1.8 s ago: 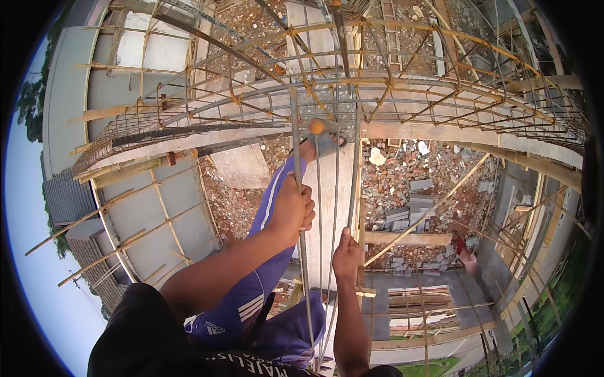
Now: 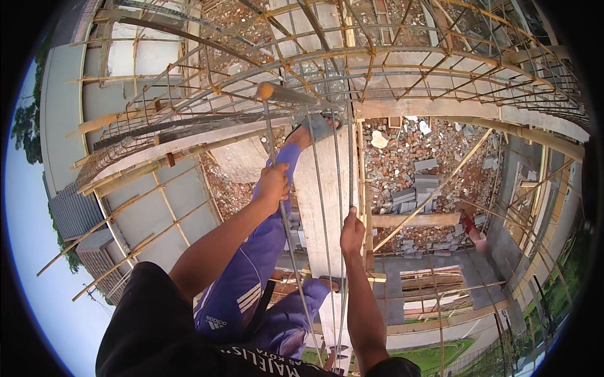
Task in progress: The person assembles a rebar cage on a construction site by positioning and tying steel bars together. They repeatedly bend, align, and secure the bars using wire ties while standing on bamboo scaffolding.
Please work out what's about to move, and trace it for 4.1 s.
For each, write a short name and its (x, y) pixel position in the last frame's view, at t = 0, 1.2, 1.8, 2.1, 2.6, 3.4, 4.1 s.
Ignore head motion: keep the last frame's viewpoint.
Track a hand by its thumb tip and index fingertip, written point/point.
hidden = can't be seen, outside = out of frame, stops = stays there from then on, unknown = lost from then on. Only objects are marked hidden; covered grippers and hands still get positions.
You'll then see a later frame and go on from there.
long steel rebar: (290, 245) (311, 213) (313, 241) stops
long steel rebar: (350, 236) (338, 225) stops
left hand: (285, 163)/(277, 176) (286, 131)/(289, 138) (197, 160)/(191, 153) (248, 200)/(224, 184) (264, 205)/(242, 174) (290, 178)/(281, 153) (229, 172)/(221, 145)
right hand: (354, 209)/(346, 230) (364, 175)/(378, 169) (330, 336)/(324, 334) (316, 330)/(312, 329) (338, 341)/(340, 340) (323, 371)/(319, 367) (320, 330)/(317, 333)

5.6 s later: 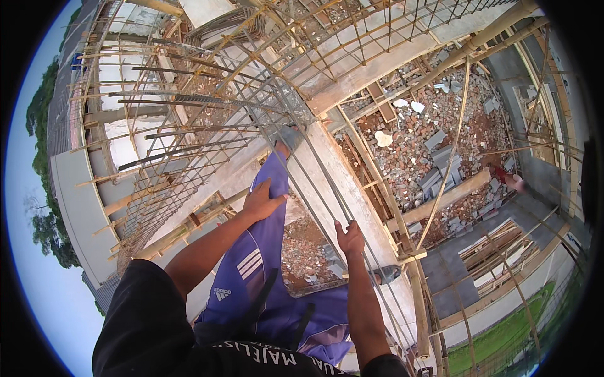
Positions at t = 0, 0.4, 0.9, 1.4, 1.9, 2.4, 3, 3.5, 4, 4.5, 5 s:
long steel rebar: (327, 239) (327, 239) (327, 239) (339, 283) (332, 283) (324, 290) (294, 227) (309, 237) (306, 252) stops
long steel rebar: (354, 231) (356, 236) (340, 236) (347, 268) (344, 264) (341, 262) (325, 213) (342, 220) (349, 237) (357, 249) (353, 248)
left hand: (281, 195)/(263, 177) (287, 144)/(269, 122) (273, 120)/(280, 100) (276, 162)/(287, 172) (254, 132)/(266, 143) (242, 132)/(244, 138) (249, 135)/(258, 144) (272, 178)/(284, 187) (276, 216)/(290, 229) stops
right hand: (338, 223)/(351, 223) (345, 218)/(350, 229) (343, 225)/(347, 235) (353, 247)/(355, 252) (338, 233)/(346, 232) (307, 165)/(312, 165) (308, 150)/(306, 165) (325, 195)/(327, 210) (337, 231)/(339, 247) stops

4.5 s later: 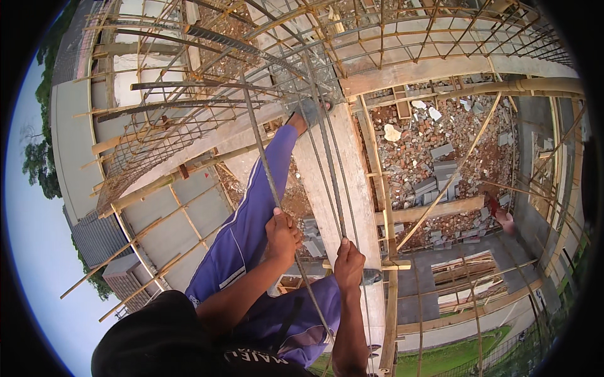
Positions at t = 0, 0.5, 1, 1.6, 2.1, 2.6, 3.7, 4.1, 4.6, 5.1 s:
long steel rebar: (293, 247) (294, 243) (294, 248) (284, 261) (286, 262) (285, 260) (295, 237) (288, 237) (330, 244) (330, 244)
long steel rebar: (345, 243) (341, 242) (348, 248) (311, 255) (304, 250) (308, 245) (344, 232) (349, 230) (350, 236) (350, 236)
left hand: (276, 206)/(288, 223) (279, 206)/(290, 224) (282, 203)/(294, 219) (275, 190)/(284, 209) (270, 179)/(276, 198) (275, 189)/(282, 206) (279, 190)/(291, 207) (266, 172)/(278, 186) (228, 126)/(236, 127) (138, 177)/(136, 164)
right hand: (347, 237)/(342, 252) (343, 237)/(338, 250) (350, 234)/(345, 248) (343, 230)/(338, 241) (330, 224)/(323, 231) (335, 229)/(329, 240) (347, 224)/(342, 238) (347, 202)/(341, 218) (359, 163)/(390, 150) (416, 356)/(441, 344)

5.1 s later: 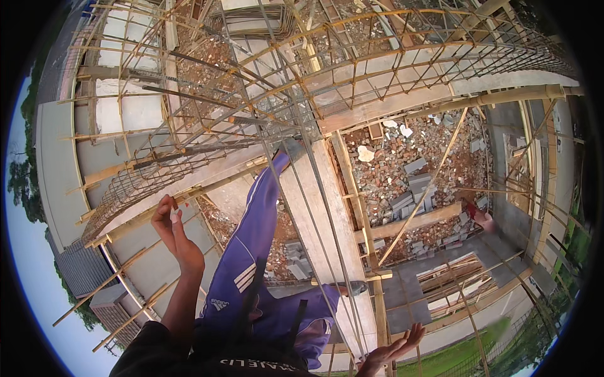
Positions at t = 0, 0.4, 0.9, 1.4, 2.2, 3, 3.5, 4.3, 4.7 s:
left hand: (176, 214)/(171, 203) (234, 217)/(217, 202) (256, 190)/(236, 174) (327, 205)/(315, 172) (318, 221)/(289, 177) (305, 264)/(271, 223) (275, 226)/(248, 199) (320, 217)/(306, 184) (312, 197)/(304, 168)
right hand: (403, 336)/(423, 326) (343, 344)/(360, 347) (323, 358)/(318, 358) (329, 364)/(322, 361) (323, 361)/(319, 359) (340, 352)/(337, 352) (359, 355)/(357, 353) (326, 345)/(320, 340) (329, 342)/(322, 338)

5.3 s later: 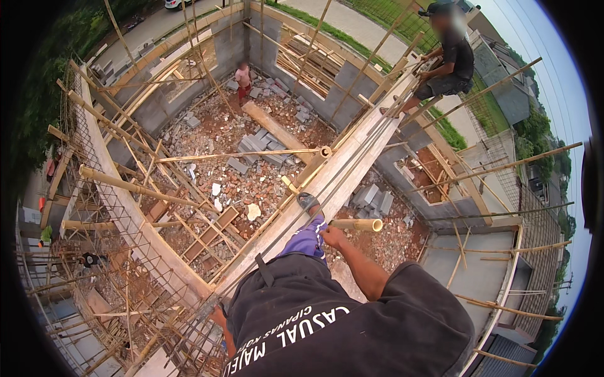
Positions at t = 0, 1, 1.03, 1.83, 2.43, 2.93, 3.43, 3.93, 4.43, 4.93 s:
shorter rusty rebar: hidden hidden hidden hidden hidden hidden hidden hidden (388, 105) (376, 121)
left hand: (215, 302)/(209, 308) (219, 282)/(219, 284) (217, 280)/(218, 281) (160, 192)/(190, 149) (185, 189)/(210, 154) (197, 194)/(225, 168) (216, 220)/(217, 219) (326, 169)/(319, 163) (353, 142)/(342, 134) (359, 138)/(355, 148)
right hand: (319, 233)/(325, 235) (316, 238)/(325, 242) (318, 237)/(327, 241) (284, 214)/(281, 205) (247, 240)/(248, 227) (269, 244)/(269, 235) (371, 169)/(368, 174) (364, 155)/(359, 161) (357, 154)/(353, 154) (363, 137)/(365, 137)

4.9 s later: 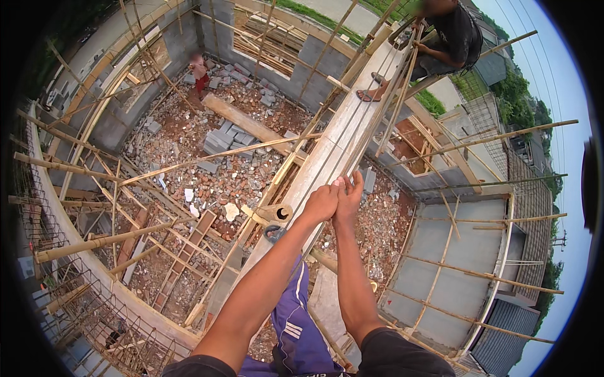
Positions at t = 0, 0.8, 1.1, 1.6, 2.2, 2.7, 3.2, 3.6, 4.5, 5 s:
shorter rusty rebar: (363, 143) (352, 191) (268, 294) (238, 325) (254, 312) (252, 324) (247, 314) (266, 289) (259, 307) (236, 314)
left hand: (337, 183)/(332, 193) (323, 240)/(316, 254) (260, 315)/(256, 319) (237, 363)/(233, 365) (231, 337)/(229, 337) (231, 345)/(231, 345) (218, 352)/(218, 351) outside (212, 369)/(206, 371) (219, 329)/(219, 333)
right hand: (344, 178)/(347, 172) (350, 194)/(341, 206) (285, 270)/(274, 278) (266, 323)/(271, 304) (270, 283)/(278, 272) (266, 301)/(271, 289) (267, 287)/(278, 273) (264, 289)/(274, 280) (258, 293)/(269, 281) (242, 300)/(259, 288)

